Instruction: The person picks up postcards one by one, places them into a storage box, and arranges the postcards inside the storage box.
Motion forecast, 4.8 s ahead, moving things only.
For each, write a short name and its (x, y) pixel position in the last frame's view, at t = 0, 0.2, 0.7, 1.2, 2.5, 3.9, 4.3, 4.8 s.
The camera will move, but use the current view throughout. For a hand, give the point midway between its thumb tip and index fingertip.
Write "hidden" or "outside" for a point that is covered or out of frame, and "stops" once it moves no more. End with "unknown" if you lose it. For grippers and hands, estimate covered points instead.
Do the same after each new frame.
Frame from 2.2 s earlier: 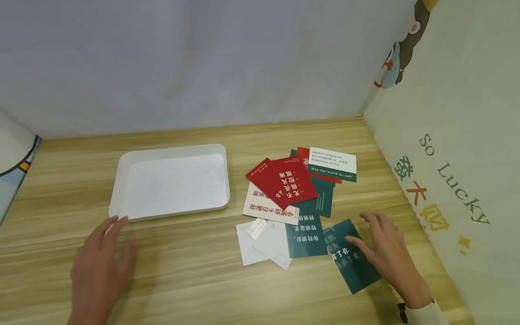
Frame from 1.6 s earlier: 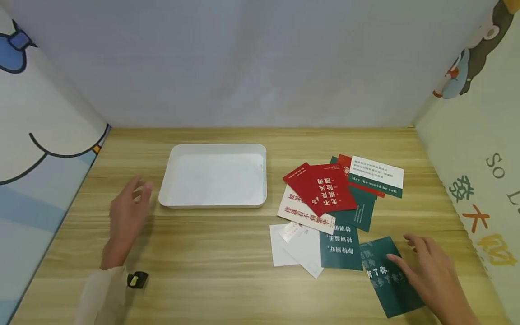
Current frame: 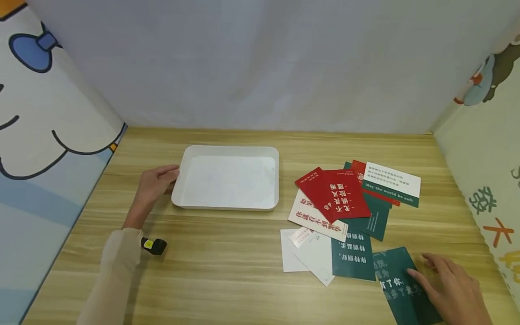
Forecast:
dark green postcard with faded lettering: (406, 287) (406, 287) (406, 287) (406, 287) (398, 282) (419, 276) (421, 265) (403, 240)
right hand: (405, 257) (404, 257) (407, 259) (407, 264) (399, 275) (424, 262) (426, 250) (404, 224)

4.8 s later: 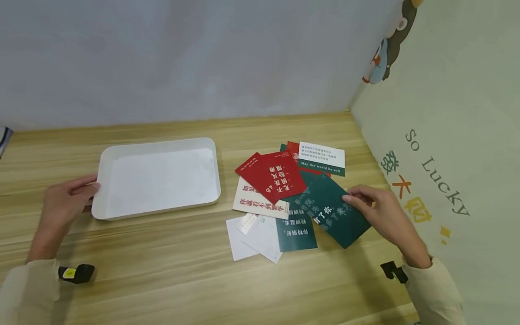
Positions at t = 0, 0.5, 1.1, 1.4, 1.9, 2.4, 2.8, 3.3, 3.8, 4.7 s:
dark green postcard with faded lettering: (336, 209) (314, 197) (303, 195) (295, 193) (279, 188) (261, 186) (250, 190) (247, 193) (238, 191) (231, 196)
right hand: (336, 195) (314, 183) (304, 181) (296, 179) (279, 175) (260, 170) (248, 174) (245, 178) (238, 176) (231, 180)

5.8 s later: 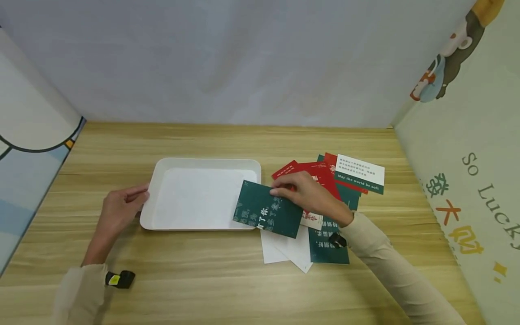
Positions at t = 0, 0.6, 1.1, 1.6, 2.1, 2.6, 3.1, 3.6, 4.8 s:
white plastic storage tray: (203, 194) (203, 202) (204, 207) (204, 215) (205, 219) stops
dark green postcard with faded lettering: (269, 209) (264, 212) (259, 216) (253, 219) (248, 223) (234, 224) (230, 236) stops
left hand: (153, 187) (151, 194) (151, 199) (150, 205) (149, 210) stops
right hand: (267, 192) (262, 195) (258, 198) (251, 202) (245, 205) (231, 208) (225, 217) stops

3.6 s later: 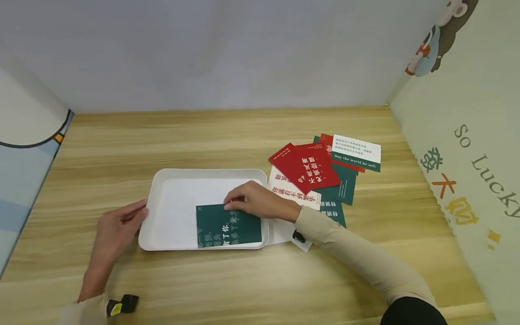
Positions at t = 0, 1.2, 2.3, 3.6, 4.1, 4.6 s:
red postcard with large bold characters: (310, 168) (310, 168) (310, 168) (309, 171) (308, 172) (299, 163)
left hand: (150, 203) (150, 202) (152, 203) (155, 204) (156, 204) (154, 193)
right hand: (223, 206) (225, 205) (283, 164) (319, 168) (319, 170) (317, 161)

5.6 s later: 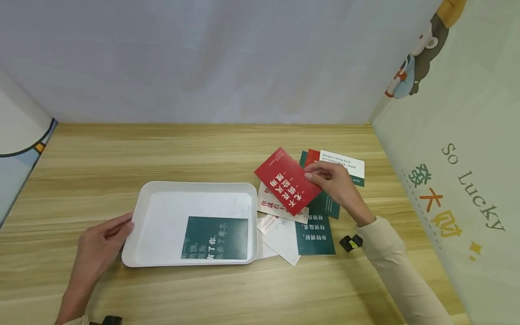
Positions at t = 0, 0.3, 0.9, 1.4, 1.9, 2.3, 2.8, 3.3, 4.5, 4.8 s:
white plastic storage tray: (193, 224) (193, 227) (197, 236) stops
red postcard with large bold characters: (288, 181) (281, 184) (261, 199) (245, 208) (230, 219) (221, 230) (219, 235) (222, 247) stops
left hand: (137, 215) (136, 219) (136, 231) stops
right hand: (300, 173) (293, 173) (274, 183) (257, 189) (241, 197) (230, 207) (226, 213) (227, 223) (230, 222) (243, 203)

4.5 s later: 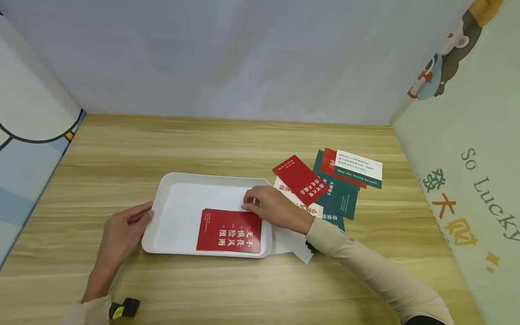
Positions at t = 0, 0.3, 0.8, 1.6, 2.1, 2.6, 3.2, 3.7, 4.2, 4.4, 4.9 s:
red postcard with smaller characters: (301, 180) (301, 180) (301, 180) (301, 180) (303, 182) (302, 183) (303, 181) (303, 180) (303, 176) (301, 167) (269, 176)
right hand: (241, 206) (254, 190) (277, 176) (303, 170) (306, 176) (306, 181) (309, 179) (309, 172) (309, 165) (307, 159) (280, 162)

